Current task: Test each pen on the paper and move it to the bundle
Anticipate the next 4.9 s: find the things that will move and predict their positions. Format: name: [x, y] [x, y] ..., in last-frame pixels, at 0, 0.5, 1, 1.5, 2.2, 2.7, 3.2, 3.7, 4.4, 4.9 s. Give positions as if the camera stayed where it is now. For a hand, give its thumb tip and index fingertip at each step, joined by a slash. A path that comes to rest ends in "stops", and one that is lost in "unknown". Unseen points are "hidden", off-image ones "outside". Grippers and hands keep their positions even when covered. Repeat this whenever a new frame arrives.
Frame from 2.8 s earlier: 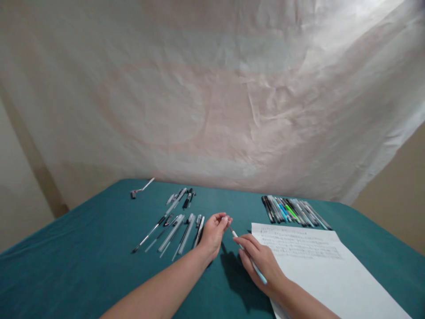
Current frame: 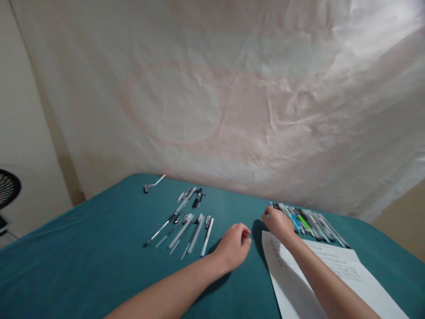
white pen with pale blue end: [207, 237] [207, 237] [214, 230] [223, 229] [236, 229] [246, 236] [240, 236] [239, 238] [240, 236] [243, 234]
thin pen refill: [203, 239] hidden hidden hidden hidden [240, 220] [216, 201] [217, 202] [227, 208] hidden
left hand: [251, 239]/[252, 236] [204, 220]/[207, 223] [209, 225]/[210, 227] [213, 230]/[213, 232] [229, 234]/[232, 236] [248, 227]/[246, 233] [218, 196]/[218, 198] [221, 200]/[221, 200] [230, 208]/[231, 209] [231, 224]/[235, 223]
right hand: [265, 216]/[266, 215] [217, 244]/[206, 244] [217, 255]/[213, 255] [233, 242]/[229, 241] [246, 243]/[245, 243] [249, 243]/[250, 245] [245, 247]/[244, 251] [245, 247]/[242, 252] [246, 245]/[242, 249] [248, 242]/[244, 245]

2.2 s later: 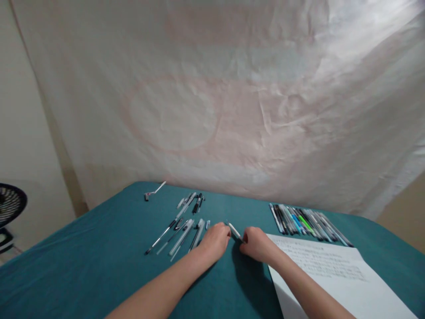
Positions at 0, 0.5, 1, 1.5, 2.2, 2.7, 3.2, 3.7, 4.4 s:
white pen with pale blue end: [236, 233] [246, 239] [240, 239] [239, 241] [240, 240] [243, 237] [243, 238] stops
thin pen refill: hidden [238, 224] [215, 205] [216, 206] [226, 212] hidden hidden hidden hidden
small metal pen tip: hidden hidden [227, 237] [227, 237] [227, 237] [227, 237] [227, 238] [226, 211] [229, 214]
left hand: [229, 238]/[232, 240] [246, 230]/[245, 236] [216, 200]/[217, 202] [219, 204]/[220, 204] [229, 212]/[230, 212] [231, 228]/[234, 227] [228, 241]/[230, 241] [226, 211]/[227, 214] [229, 214]/[229, 216]
right hand: [247, 246]/[245, 246] [248, 246]/[250, 249] [245, 250]/[244, 255] [245, 251]/[242, 255] [245, 249]/[243, 252] stops

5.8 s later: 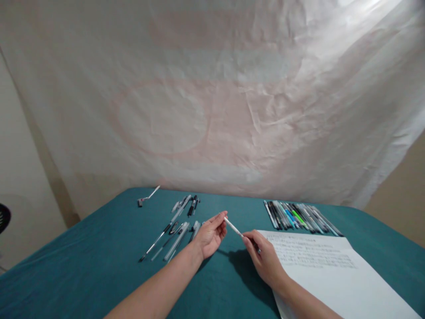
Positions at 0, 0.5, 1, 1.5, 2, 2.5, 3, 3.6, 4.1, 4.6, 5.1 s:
white pen with pale blue end: [240, 234] [241, 232] [241, 231] [241, 232] [241, 231] [241, 230] [242, 230] [254, 229] [335, 241] [363, 268] [363, 265]
small metal pen tip: hidden hidden hidden hidden hidden hidden [223, 217] [229, 221] [305, 234] [325, 252] [329, 263]
left hand: [223, 216]/[225, 213] [223, 218]/[225, 214] [224, 217]/[225, 213] [223, 217]/[224, 213] [223, 217]/[224, 213] [223, 216]/[224, 213] [229, 220]/[231, 217] [237, 225]/[244, 227] [275, 304]/[286, 283] [276, 301]/[284, 282] unknown
right hand: [246, 241]/[242, 244] [246, 239]/[245, 241] [249, 237]/[245, 243] [248, 237]/[246, 243] [248, 238]/[246, 241] [248, 237]/[246, 244] [248, 237]/[244, 238] [253, 230]/[248, 225] [320, 233]/[310, 233] [334, 258]/[332, 258] [336, 258]/[342, 268]

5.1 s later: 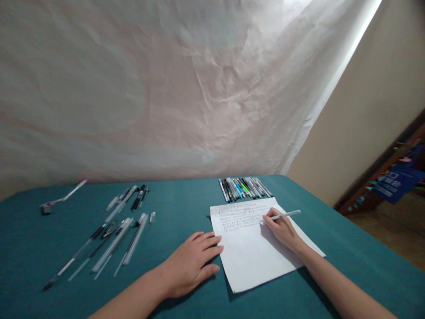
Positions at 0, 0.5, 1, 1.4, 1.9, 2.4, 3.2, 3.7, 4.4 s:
white pen with pale blue end: [281, 216] [281, 216] [281, 216] [281, 216] [280, 217] [284, 216] [273, 227] [210, 239] [196, 243]
small metal pen tip: [262, 222] [262, 223] [262, 222] [263, 223] [263, 223] [264, 221] [254, 211] [194, 217] hidden
clear pen cap: [152, 217] [152, 217] [152, 217] [152, 217] [152, 217] [152, 217] [169, 215] [179, 213] [184, 216]
right hand: [266, 217]/[269, 223] [266, 218]/[269, 223] [265, 218]/[269, 224] [266, 218]/[269, 223] [266, 219]/[269, 224] [268, 217]/[271, 223] [264, 221]/[260, 216] [207, 238]/[202, 234] [198, 244]/[193, 240]

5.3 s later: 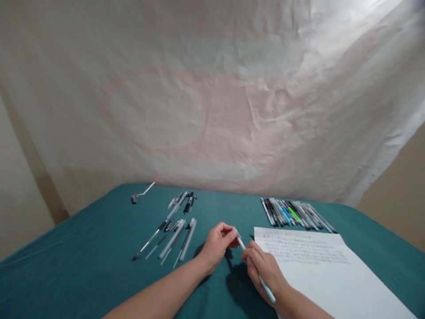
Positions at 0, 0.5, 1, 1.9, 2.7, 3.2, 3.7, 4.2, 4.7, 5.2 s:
white pen with pale blue end: [254, 266] [245, 252] [236, 239] [262, 208] [263, 212] stops
clear pen cap: [237, 234] [231, 225] [223, 219] [258, 201] hidden hidden hidden hidden hidden hidden
translucent pen barrel: [188, 240] [188, 240] [188, 240] [188, 240] [188, 240] [187, 244] [206, 245] [208, 242] [209, 240] [214, 232]
black ink pen refill: [181, 248] [181, 248] [181, 248] [181, 248] [181, 248] hidden hidden hidden hidden [217, 244]
translucent pen cap: [192, 223] [192, 223] [192, 223] [192, 223] hidden hidden [216, 227] stops
left hand: [238, 231]/[236, 233] [235, 228]/[228, 222] [228, 222]/[221, 217] [230, 223]/[233, 228] [198, 216]/[199, 214] [196, 231]/[193, 229] [216, 237]/[217, 227] [211, 241]/[215, 231] [207, 241]/[214, 233] [224, 232]/[226, 228]
right hand: [250, 259]/[244, 262] [242, 263]/[238, 250] [237, 243]/[238, 248] [265, 211]/[264, 208] [235, 243]/[231, 246] [236, 244]/[232, 245] [236, 243]/[232, 244] [237, 244]/[232, 244] [237, 244]/[232, 244] [232, 243]/[232, 247]

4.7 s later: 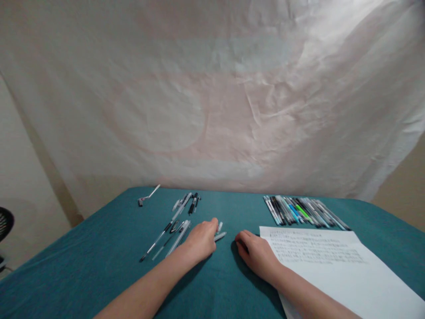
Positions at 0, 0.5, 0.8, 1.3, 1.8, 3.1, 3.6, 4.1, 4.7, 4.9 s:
translucent pen barrel: [214, 240] [218, 233] [222, 232] [222, 227] [201, 206] [213, 215] [207, 210] [218, 219] [223, 222] [223, 223]
black ink pen refill: hidden [220, 244] [229, 241] [235, 237] [226, 235] [227, 215] hidden hidden hidden hidden
small black pen end plug: [214, 233] [214, 233] [214, 233] [214, 233] [214, 233] hidden hidden [240, 223] [241, 227] [241, 227]
left hand: [211, 242]/[218, 233] [228, 232]/[229, 228] [232, 230]/[232, 226] [228, 219]/[231, 219] [197, 202]/[202, 199] [214, 211]/[215, 212] [208, 208]/[209, 210] [218, 215]/[219, 219] [222, 220]/[222, 221] [222, 220]/[222, 220]
right hand: [242, 244]/[237, 244] [236, 242]/[237, 247] [231, 250]/[232, 259] [233, 245]/[236, 255] [233, 247]/[232, 255] [239, 215]/[237, 218] [213, 244]/[211, 246] [243, 228]/[243, 226] [245, 232]/[244, 228] [245, 233]/[244, 229]

